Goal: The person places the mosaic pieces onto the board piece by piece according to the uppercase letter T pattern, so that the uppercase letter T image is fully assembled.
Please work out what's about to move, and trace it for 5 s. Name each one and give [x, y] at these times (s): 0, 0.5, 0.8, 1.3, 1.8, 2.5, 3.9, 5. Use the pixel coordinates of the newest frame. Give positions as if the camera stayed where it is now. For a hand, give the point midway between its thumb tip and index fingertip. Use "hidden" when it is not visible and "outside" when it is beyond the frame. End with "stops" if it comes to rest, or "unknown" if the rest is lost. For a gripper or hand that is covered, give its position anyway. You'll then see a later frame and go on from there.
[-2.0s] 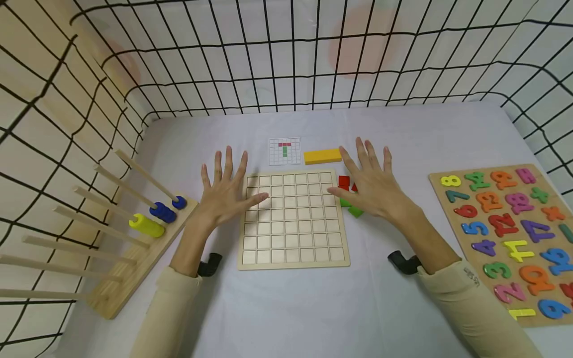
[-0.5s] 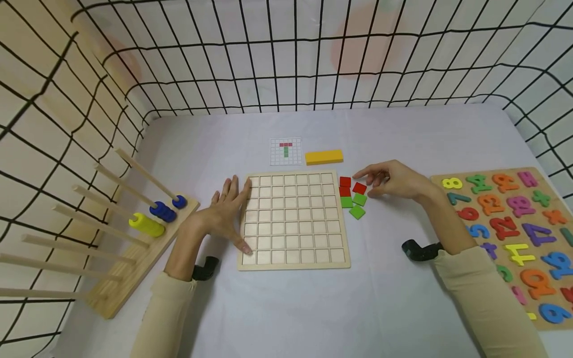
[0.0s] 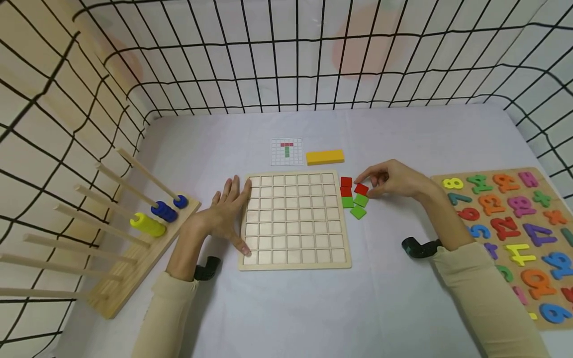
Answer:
red square tile: [362, 189] [360, 190] [360, 189] [361, 187] [329, 184] [306, 189] stops
right hand: [366, 190] [367, 191] [367, 190] [367, 188] [336, 186] [313, 192] [323, 182] [355, 184]

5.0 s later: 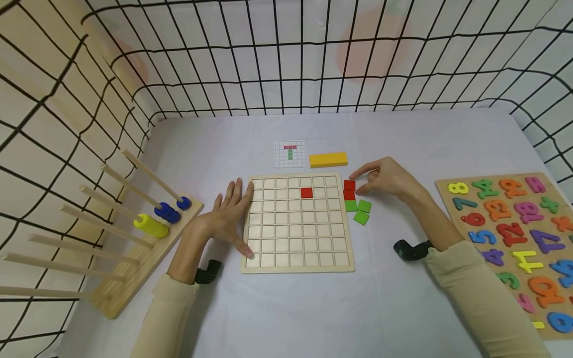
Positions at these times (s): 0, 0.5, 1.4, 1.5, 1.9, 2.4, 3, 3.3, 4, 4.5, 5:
red square tile: [349, 185] [349, 184] [354, 182] [355, 180] [342, 179] [313, 184] [296, 192] stops
right hand: [358, 187] [358, 187] [361, 185] [362, 184] [349, 181] [320, 186] [302, 194] [301, 194] [302, 192] [348, 188] [357, 194]

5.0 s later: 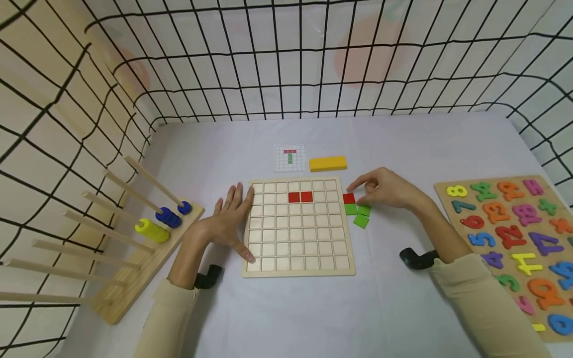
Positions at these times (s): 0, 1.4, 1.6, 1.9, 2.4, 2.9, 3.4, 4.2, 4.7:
red square tile: [348, 198] [348, 196] [348, 197] [349, 196] [333, 189] [295, 194] [284, 196] stops
right hand: [356, 197] [354, 197] [355, 197] [354, 197] [336, 191] [300, 196] [288, 199] [283, 199] [319, 188]

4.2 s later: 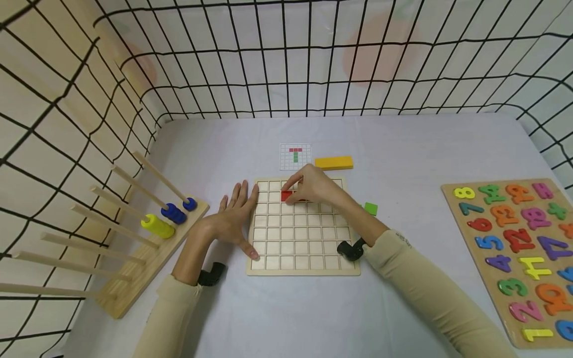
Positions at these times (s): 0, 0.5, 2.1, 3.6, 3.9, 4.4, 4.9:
green square tile: [371, 208] [371, 208] [369, 206] [300, 207] stops
right hand: [289, 198] [326, 188] [375, 208] [305, 210] [304, 209] [303, 210] [322, 202]

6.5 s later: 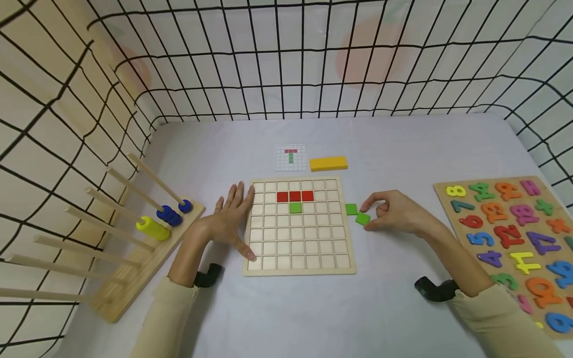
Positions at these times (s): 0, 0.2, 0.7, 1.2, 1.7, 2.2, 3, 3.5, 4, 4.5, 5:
green square tile: [363, 219] [365, 217] [323, 214] [302, 219] [298, 221] stops
right hand: [367, 220] [369, 217] [330, 217] [307, 222] [303, 223] [301, 224] [300, 222] [301, 221] [301, 221] [328, 197] [357, 208]

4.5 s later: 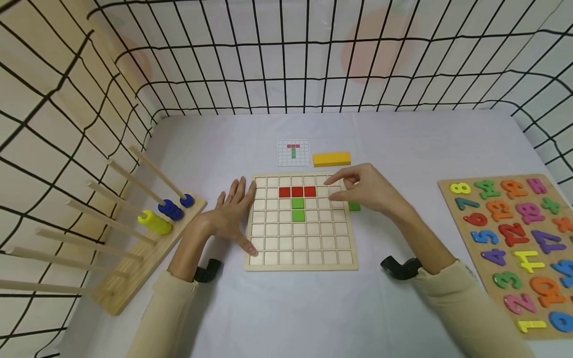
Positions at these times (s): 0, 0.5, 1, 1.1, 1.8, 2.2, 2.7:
green square tile: [355, 206] [355, 206] [354, 206] [354, 206] [358, 202] [324, 216] hidden
right hand: [331, 194] [361, 205] [361, 208] [361, 208] [363, 205] [330, 218] unknown

